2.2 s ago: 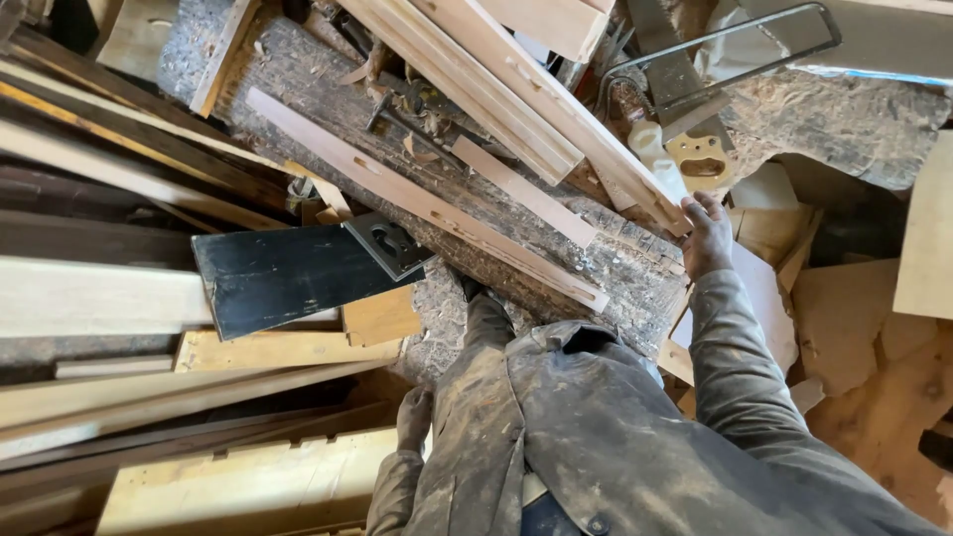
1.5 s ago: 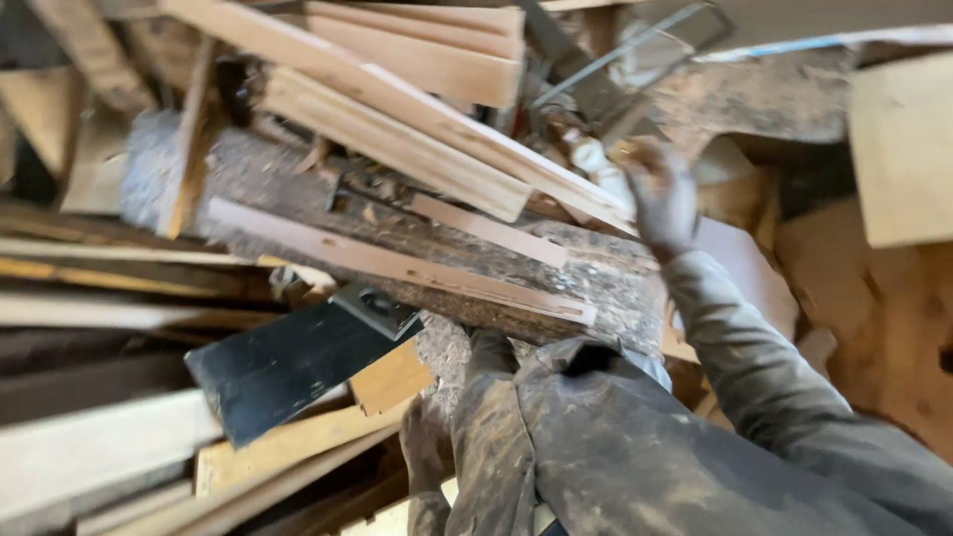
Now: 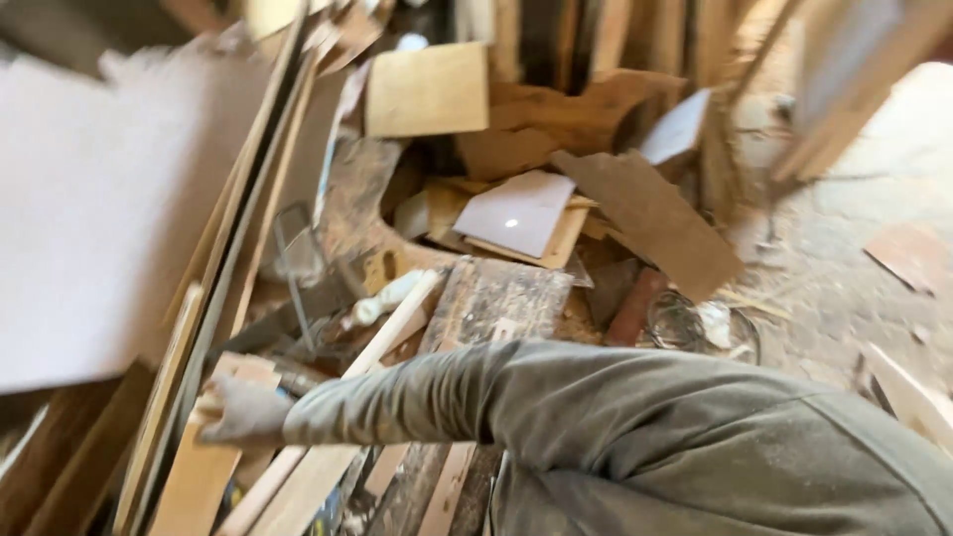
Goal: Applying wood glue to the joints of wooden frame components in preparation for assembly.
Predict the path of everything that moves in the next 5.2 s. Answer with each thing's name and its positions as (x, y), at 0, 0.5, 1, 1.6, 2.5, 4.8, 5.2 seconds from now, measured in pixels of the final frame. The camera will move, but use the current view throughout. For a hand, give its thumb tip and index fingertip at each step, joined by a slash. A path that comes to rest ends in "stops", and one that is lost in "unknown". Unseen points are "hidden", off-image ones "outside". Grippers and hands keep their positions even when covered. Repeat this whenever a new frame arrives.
short grooved wooden rail with tenons: (201, 462) (275, 442) (377, 408) (419, 414) (439, 422) (388, 485) outside
right hand: (190, 443)/(204, 392) (353, 340)/(360, 324) (465, 308)/(453, 296) (496, 287)/(445, 260) (524, 310)/(514, 322) unknown

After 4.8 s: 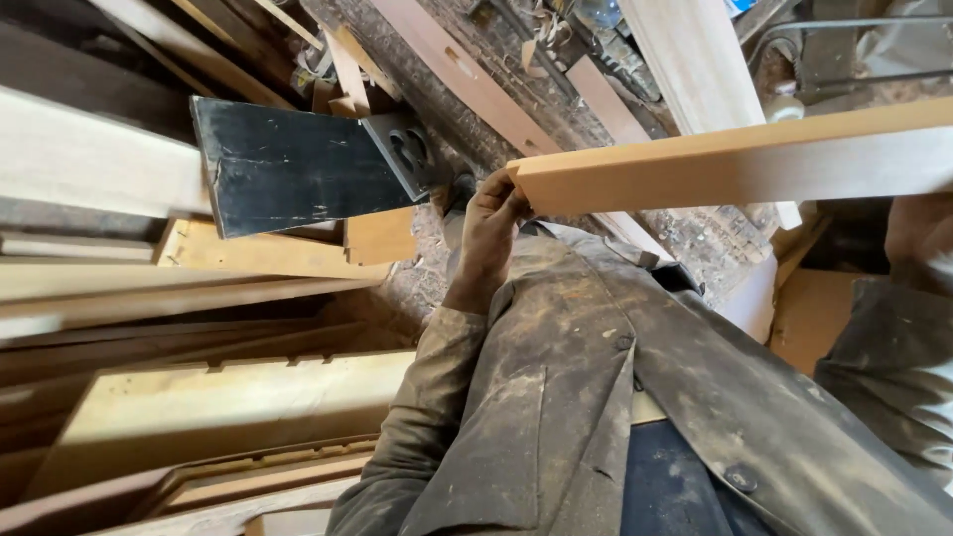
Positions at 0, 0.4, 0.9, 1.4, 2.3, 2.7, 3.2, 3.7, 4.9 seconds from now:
short grooved wooden rail with tenons: (752, 159) (672, 164) (601, 179) (368, 158) (520, 225) (535, 299) (524, 325) stops
crumpled plastic glue bottle: (785, 110) (785, 110) (785, 110) (768, 145) (813, 154) (866, 165) (879, 116) (842, 92) (850, 143)
left hand: (523, 185)/(526, 172) (480, 208)/(509, 203) (539, 202)/(527, 167) (353, 154)/(335, 147) (550, 191)/(515, 229) (589, 260)/(542, 292) (582, 280)/(534, 309) (584, 284)/(538, 307) (592, 288)/(545, 302)

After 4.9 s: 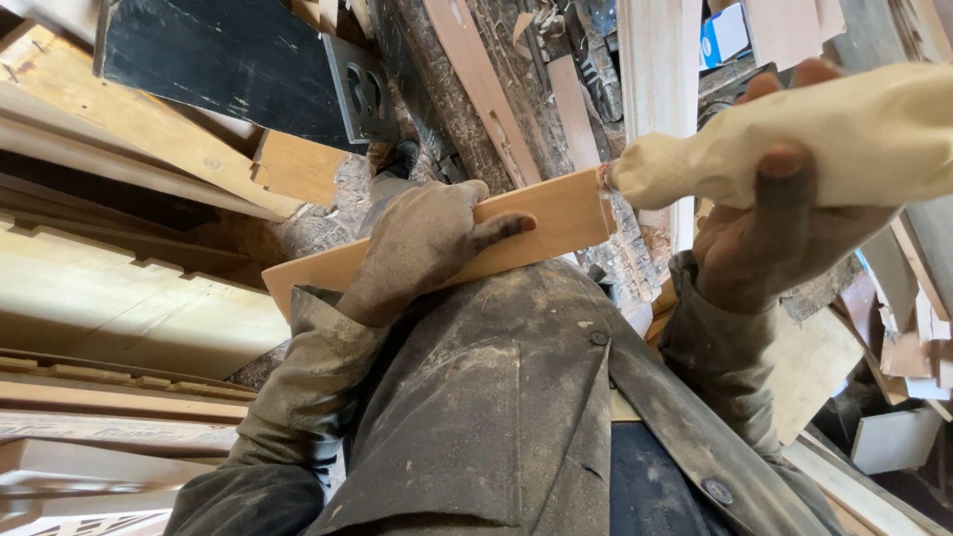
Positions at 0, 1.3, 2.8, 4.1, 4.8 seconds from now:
short grooved wooden rail with tenons: (444, 246) (442, 243) (467, 227) (442, 208) (456, 107)
crumpled plastic glue bottle: (789, 146) (748, 216) (798, 161) (757, 129) (820, 109)
left hand: (530, 219)/(473, 230) (540, 219)/(479, 226) (527, 197)/(470, 220) (498, 169)/(464, 201) (445, 90)/(430, 133)
right hand: (776, 152)/(921, 105) (771, 241)/(814, 172) (872, 175)/outside (676, 168)/(829, 48) (911, 116)/outside

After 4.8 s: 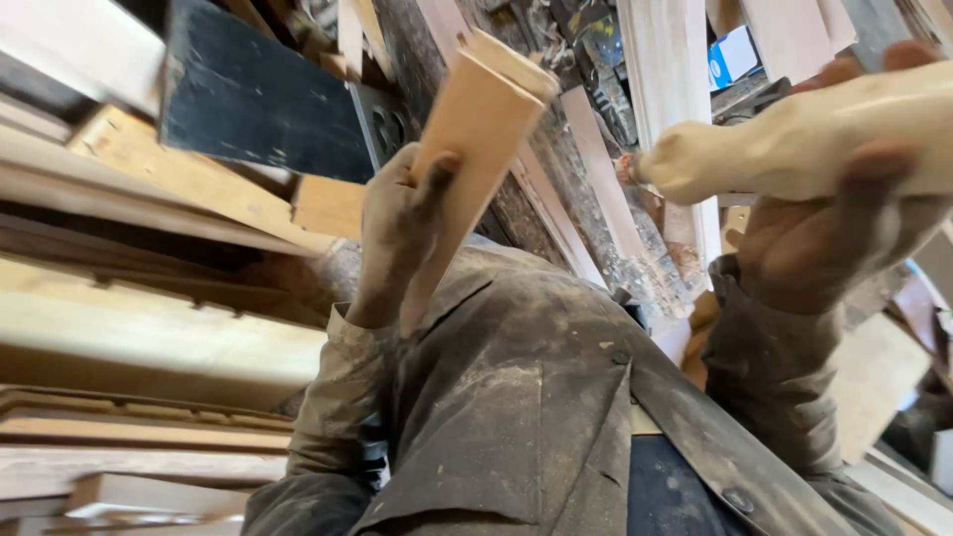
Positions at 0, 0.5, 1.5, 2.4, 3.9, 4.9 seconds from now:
short grooved wooden rail with tenons: (465, 164) (441, 127) (436, 148) (438, 149) (425, 143) (360, 143)
crumpled plastic glue bottle: (804, 143) (807, 186) (796, 171) (792, 180) (749, 196) (798, 172)
left hand: (453, 154)/(444, 186) (369, 66)/(378, 59) (381, 137)/(381, 107) (382, 136)/(381, 107) (385, 134)/(375, 98) (215, 159)/(335, 94)
right hand: (883, 152)/(940, 77) (894, 182)/(852, 134) (886, 173)/(917, 115) (837, 179)/(927, 143) (723, 175)/(737, 162) (881, 152)/(833, 109)

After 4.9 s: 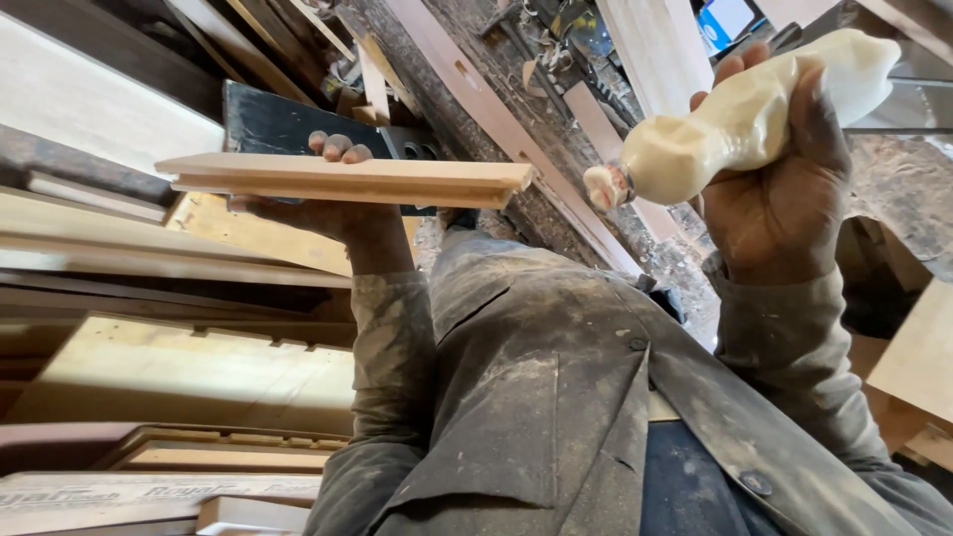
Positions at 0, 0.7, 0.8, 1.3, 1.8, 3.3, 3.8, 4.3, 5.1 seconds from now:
short grooved wooden rail with tenons: (350, 179) (303, 156) (319, 160) (320, 178) (318, 183) (409, 263) (415, 298) (418, 298) (416, 287)
crumpled plastic glue bottle: (752, 122) (739, 137) (726, 151) (671, 169) (672, 162) (679, 101) (607, 124) (555, 136) (614, 177)
left hand: (241, 214)/(315, 143) (221, 185)/(270, 119) (236, 186)/(279, 121) (243, 200)/(278, 136) (243, 205)/(282, 136) (414, 234)/(459, 215) (429, 256)/(472, 242) (440, 253)/(474, 253) (447, 245)/(479, 240)
right hand: (816, 85)/(781, 51) (775, 132)/(818, 68) (728, 152)/(783, 82) (619, 177)/(677, 105) (619, 172)/(663, 108) (673, 107)/(749, 7) (684, 147)/(582, 49) (533, 171)/(543, 78) (644, 168)/(621, 115)

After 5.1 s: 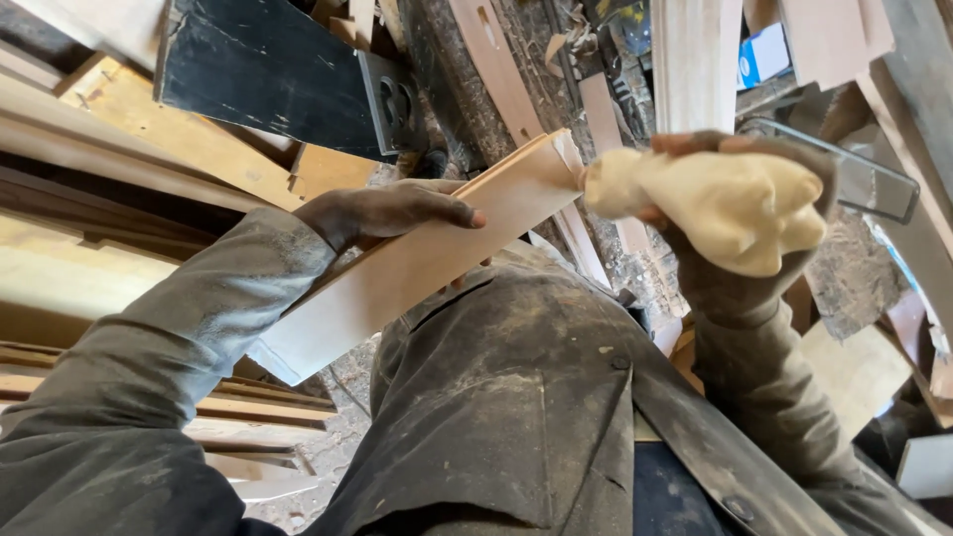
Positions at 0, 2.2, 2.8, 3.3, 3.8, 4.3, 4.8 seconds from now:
short grooved wooden rail with tenons: (420, 256) outside stops
short grooved wooden rail with tenons: (826, 37) outside outside (645, 211) (668, 197) (643, 190) (634, 206)
crumpled plastic glue bottle: (707, 198) (667, 405) (721, 433) outside (868, 373) (858, 380) (863, 385)
left hand: (479, 220)/(498, 218) outside outside (684, 220)/(605, 194) (724, 219)/(653, 201) (717, 235)/(649, 210) (709, 247)/(643, 221)
right hand: (750, 198)/(736, 132) (675, 455)/(686, 457) (739, 480)/(760, 479) outside (921, 383)/(917, 388) (903, 384)/(913, 398) (904, 387)/(916, 406)

